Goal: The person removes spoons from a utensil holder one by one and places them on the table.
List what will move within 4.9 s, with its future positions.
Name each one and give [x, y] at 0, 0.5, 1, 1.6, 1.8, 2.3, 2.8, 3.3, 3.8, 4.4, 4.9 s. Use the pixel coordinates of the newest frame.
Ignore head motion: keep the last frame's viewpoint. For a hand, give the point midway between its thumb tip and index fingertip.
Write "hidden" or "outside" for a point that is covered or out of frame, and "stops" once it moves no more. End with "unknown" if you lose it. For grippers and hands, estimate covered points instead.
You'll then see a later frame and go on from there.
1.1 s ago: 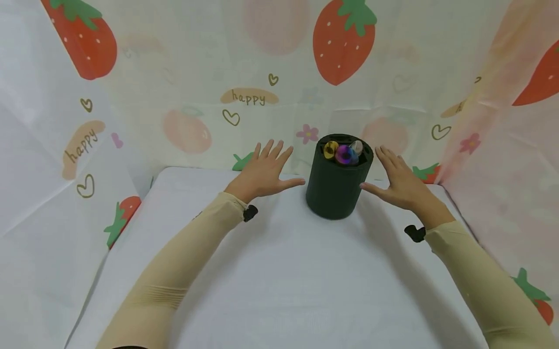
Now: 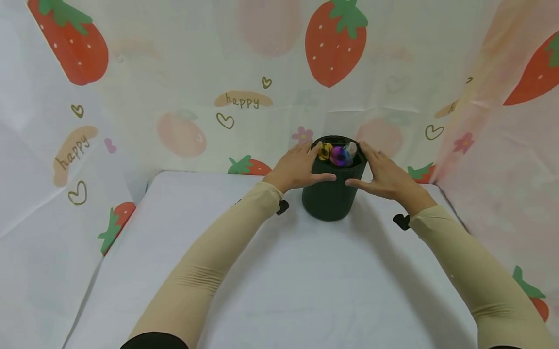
dark green cylindrical utensil holder: [332, 181] [332, 182] [331, 181] [318, 181] [311, 181] [297, 182] stops
gold long-handled spoon: [325, 152] [325, 152] [320, 152] [304, 152] [297, 152] [281, 152] stops
small iridescent spoon with slim blue handle: [337, 156] [337, 156] [332, 156] [316, 155] [308, 155] [293, 156] stops
large iridescent spoon with ornate handle: [347, 158] [347, 158] [342, 157] [326, 157] [318, 157] [303, 157] stops
left hand: [321, 161] [317, 158] [314, 158] [302, 158] [295, 157] [282, 156] [280, 157] [275, 157] [272, 155] [274, 159] [272, 154]

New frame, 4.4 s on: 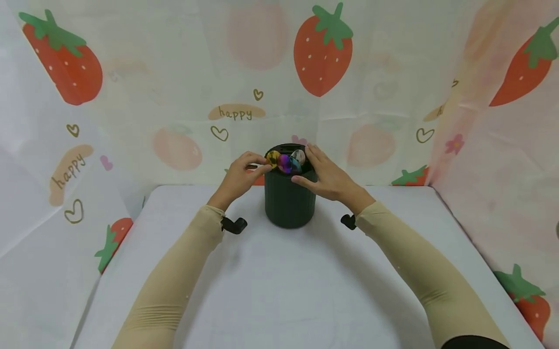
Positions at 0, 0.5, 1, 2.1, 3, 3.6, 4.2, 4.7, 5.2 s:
gold long-handled spoon: [273, 159] [273, 157] [266, 142] [245, 149] [246, 199] [248, 213] [249, 221] [252, 226] [250, 230]
left hand: [268, 168] [266, 163] [259, 143] [235, 135] [242, 173] [243, 186] [246, 194] [248, 198] [248, 203]

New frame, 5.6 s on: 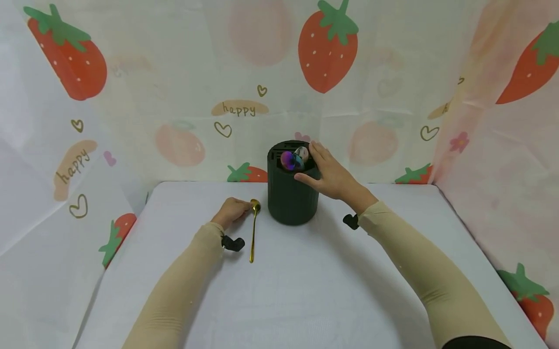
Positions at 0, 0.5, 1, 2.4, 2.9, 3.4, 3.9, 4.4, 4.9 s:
small iridescent spoon with slim blue handle: [287, 160] [287, 160] [287, 160] [287, 160] [288, 160] [287, 159] [287, 158] [284, 153] [281, 148]
left hand: [251, 204] [249, 207] [247, 204] [277, 162] [280, 164] [279, 165] [278, 164] [275, 158] [273, 152]

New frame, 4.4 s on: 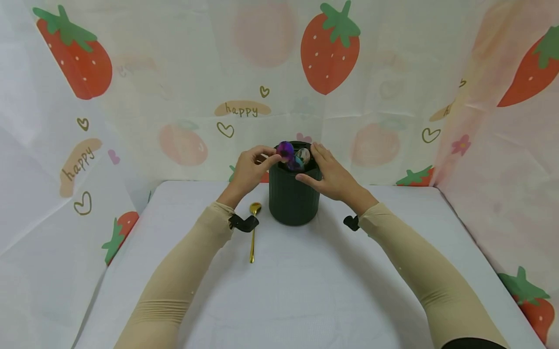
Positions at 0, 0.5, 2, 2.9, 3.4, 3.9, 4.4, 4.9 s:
small iridescent spoon with slim blue handle: [286, 153] [283, 149] [255, 137] [242, 170] [240, 191] [238, 208] [237, 216] [238, 221]
left hand: [277, 158] [274, 152] [239, 134] [234, 155] [236, 171] [236, 181] [236, 190] [238, 194]

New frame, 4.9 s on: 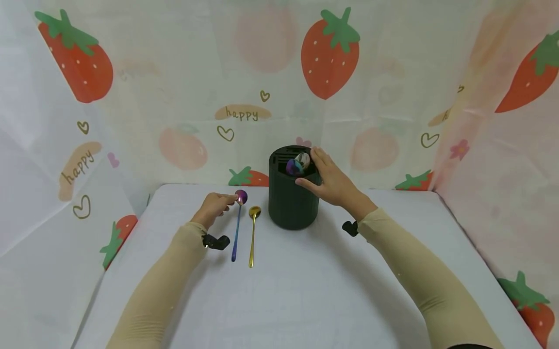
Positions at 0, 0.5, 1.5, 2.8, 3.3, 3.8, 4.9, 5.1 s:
left hand: [238, 197] [238, 202] [239, 206] [246, 192] [259, 177] [276, 169] [284, 171] [284, 170]

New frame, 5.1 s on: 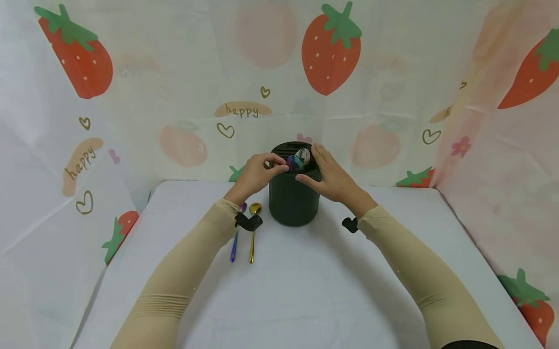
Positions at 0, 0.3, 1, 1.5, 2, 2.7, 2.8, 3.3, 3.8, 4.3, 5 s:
large iridescent spoon with ornate handle: [294, 163] [294, 161] [294, 157] [291, 149] [283, 140] [271, 135] [269, 135] [254, 138] [245, 163] [233, 179] [225, 198]
left hand: [284, 168] [284, 167] [284, 159] [279, 149] [270, 136] [253, 126] [251, 125] [237, 129] [232, 150] [225, 162] [223, 176]

